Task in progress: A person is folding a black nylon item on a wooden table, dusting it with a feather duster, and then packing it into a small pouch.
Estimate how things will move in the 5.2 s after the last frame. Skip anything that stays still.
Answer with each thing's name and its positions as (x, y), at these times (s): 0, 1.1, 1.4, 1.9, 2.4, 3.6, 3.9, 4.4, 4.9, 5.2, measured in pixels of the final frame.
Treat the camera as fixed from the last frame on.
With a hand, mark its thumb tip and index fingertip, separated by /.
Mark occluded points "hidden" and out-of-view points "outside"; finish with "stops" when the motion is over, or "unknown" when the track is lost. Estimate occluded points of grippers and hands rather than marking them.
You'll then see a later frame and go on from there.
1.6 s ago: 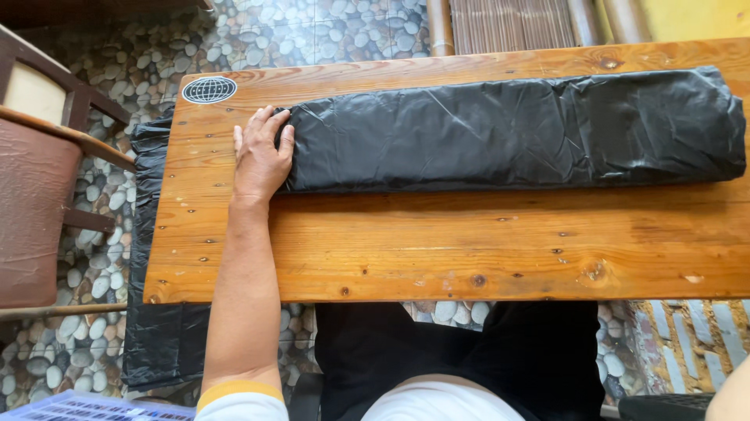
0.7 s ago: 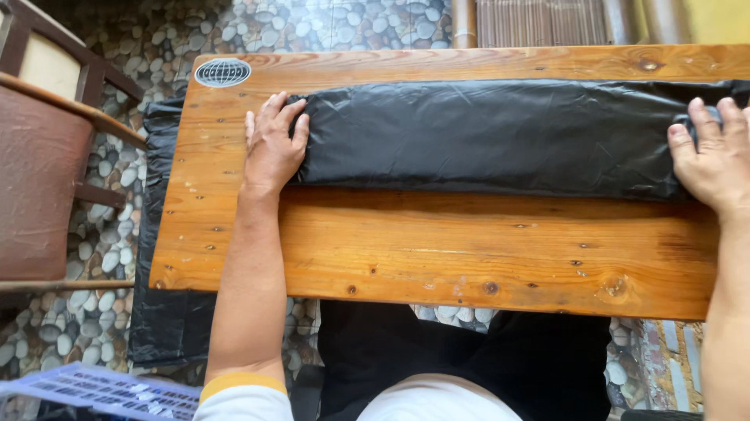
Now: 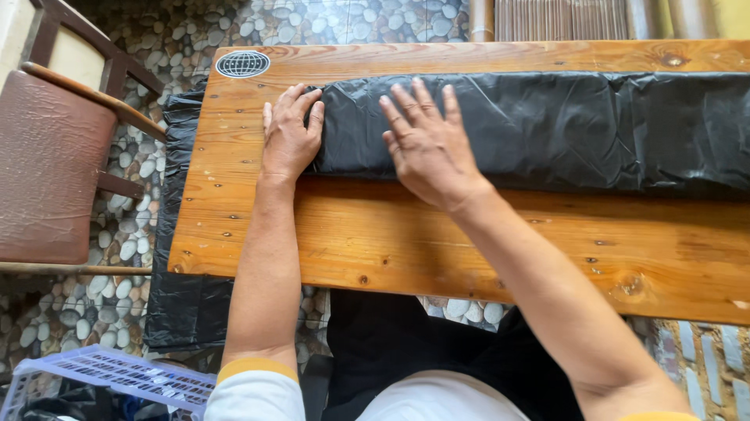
black nylon item: (533, 131) (521, 133) (530, 131) (543, 130) (573, 136) (585, 134) (584, 133) (585, 134) (601, 134) (602, 131)
left hand: (323, 112)/(323, 100) (319, 142)/(303, 140) (379, 153)/(343, 127) (386, 164)/(352, 133) (389, 173)/(402, 126) (452, 148)/(441, 103) (446, 153)/(441, 104) (446, 155)/(444, 107) (423, 124)/(404, 85) (418, 143)/(383, 129)
right hand: (387, 144)/(384, 105) (374, 149)/(374, 119) (380, 148)/(379, 116) (386, 142)/(383, 115) (468, 70)/(439, 71) (475, 87)/(473, 49) (442, 104)/(448, 78) (427, 110)/(437, 83) (439, 109)/(438, 85) (444, 118)/(442, 82)

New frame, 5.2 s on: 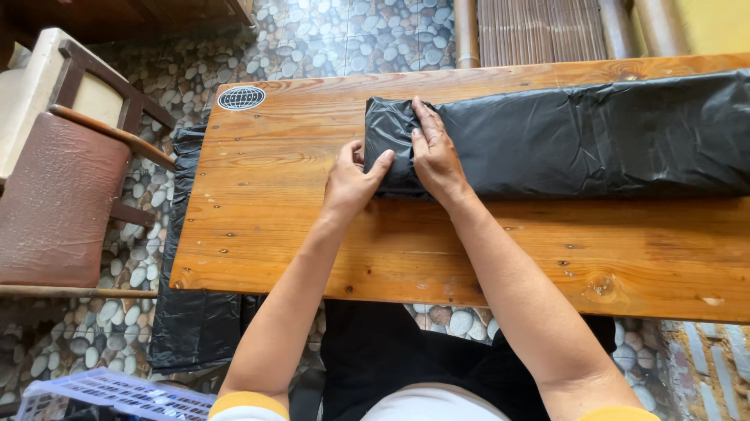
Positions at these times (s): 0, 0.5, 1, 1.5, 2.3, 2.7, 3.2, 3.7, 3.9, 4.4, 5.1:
black nylon item: (560, 140) (553, 144) (554, 144) (557, 142) (580, 145) (583, 145) (577, 145) (577, 149) (577, 144) (584, 150) (583, 148)
left hand: (396, 159)/(366, 149) (433, 165)/(403, 153) (414, 159)/(388, 149) (439, 173)/(395, 148) (441, 195)/(429, 136) (438, 195)/(437, 140) (426, 195)/(446, 146) (422, 192)/(447, 149) (441, 191)/(447, 141) (505, 154)/(489, 113) (495, 155)/(490, 120)
right hand: (418, 136)/(414, 105) (433, 136)/(435, 98) (432, 142)/(425, 116) (438, 155)/(422, 125) (491, 107)/(475, 115) (477, 137)/(477, 116) (484, 147)/(499, 108) (485, 153)/(495, 108) (481, 157)/(495, 110) (568, 137)/(593, 104) (496, 177)/(495, 141)

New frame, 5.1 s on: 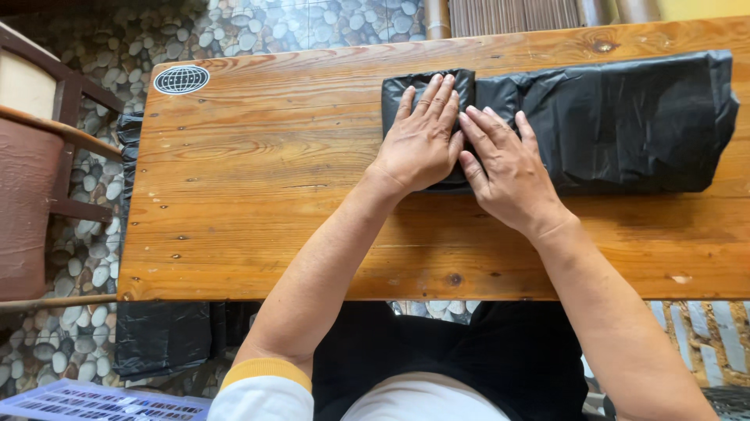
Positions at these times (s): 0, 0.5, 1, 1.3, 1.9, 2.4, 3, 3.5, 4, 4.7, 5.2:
black nylon item: (557, 130) (557, 127) (554, 127) (557, 127) (550, 126) (542, 131) (548, 129) (540, 130) (547, 131) stops
left hand: (464, 139)/(459, 99) (452, 121)/(447, 81) (455, 123)/(448, 89) (453, 119)/(448, 85) (451, 108)/(446, 80) (410, 201)/(382, 146) (394, 198)/(399, 148) (413, 149)/(407, 105) (434, 151)/(425, 114) (446, 136)/(464, 88) (449, 133)/(466, 98)
right hand: (465, 164)/(463, 125) (455, 177)/(460, 129) (452, 176)/(460, 132) (457, 175)/(461, 129) (454, 157)/(457, 114) (452, 155)/(457, 114) (460, 158)/(461, 119) (460, 164)/(457, 127) (458, 165)/(458, 126) (462, 160)/(464, 118) outside

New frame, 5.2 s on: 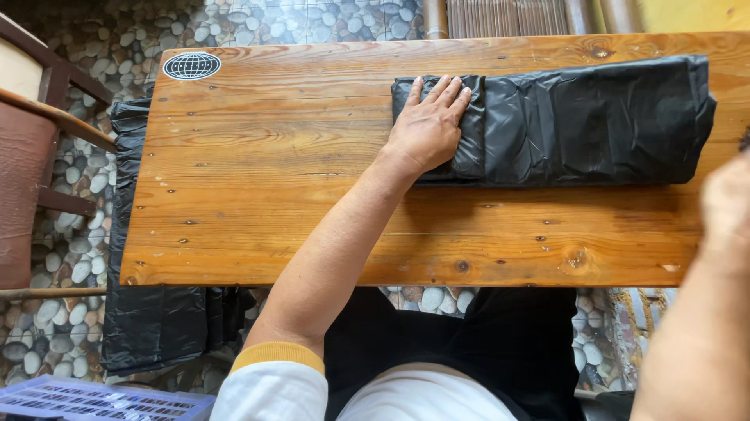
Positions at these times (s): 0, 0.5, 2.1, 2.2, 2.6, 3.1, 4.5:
feather duster with orange handle: (745, 143) (710, 125) hidden hidden hidden hidden hidden
left hand: (455, 126)/(471, 94) (440, 126)/(471, 95) (468, 129)/(448, 106) (468, 131)/(448, 107) (457, 121)/(450, 98) (426, 133)/(414, 126) (412, 172)/(389, 123)
right hand: (740, 128)/(727, 151) (703, 220)/(684, 227) unknown

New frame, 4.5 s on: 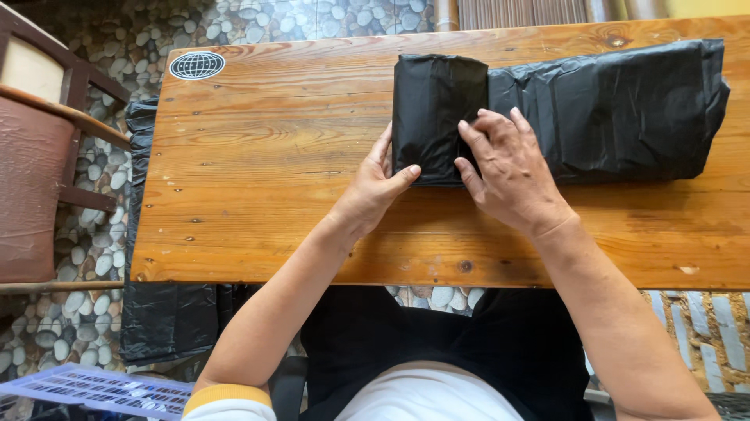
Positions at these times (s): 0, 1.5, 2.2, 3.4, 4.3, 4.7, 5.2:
black nylon item: (557, 118) (568, 114) (553, 119) (500, 126) (502, 117) (446, 116) (432, 110)
left hand: (420, 171)/(397, 120) (480, 137)/(524, 113) (482, 142)/(545, 132) (514, 149)/(536, 112) (514, 134)/(514, 101) (429, 44)/(454, 58) (421, 87)/(381, 94)
right hand: (455, 165)/(460, 133) (606, 132)/(618, 131) (605, 153)/(628, 129) (580, 169)/(573, 113) (519, 140)/(552, 123) (456, 167)/(472, 125) (464, 181)/(446, 127)

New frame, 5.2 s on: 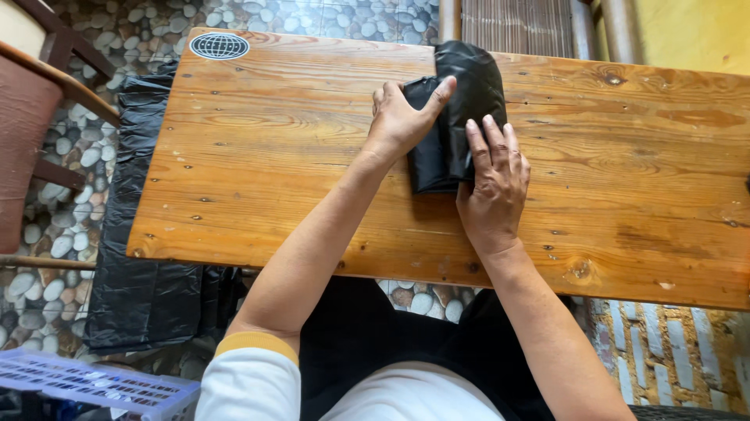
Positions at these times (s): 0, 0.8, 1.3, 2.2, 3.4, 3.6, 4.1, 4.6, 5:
black nylon item: (457, 115) (443, 107) (465, 103) (504, 139) (496, 141) (491, 123) (484, 113) (479, 126) (490, 134)
left hand: (453, 91)/(404, 96) (411, 81)/(392, 75) (393, 60)/(399, 60) (491, 187)/(505, 66) (482, 166)/(473, 128) (474, 146)/(462, 120) (476, 144)/(459, 121) (454, 96)/(455, 99) (502, 124)/(488, 68)
right hand: (478, 184)/(471, 131) (522, 147)/(536, 132) (479, 160)/(492, 136) (504, 164)/(563, 118) (483, 167)/(538, 106) (490, 135)/(517, 122) (528, 102)/(526, 122) (507, 110)/(521, 123) (493, 123)/(526, 117)

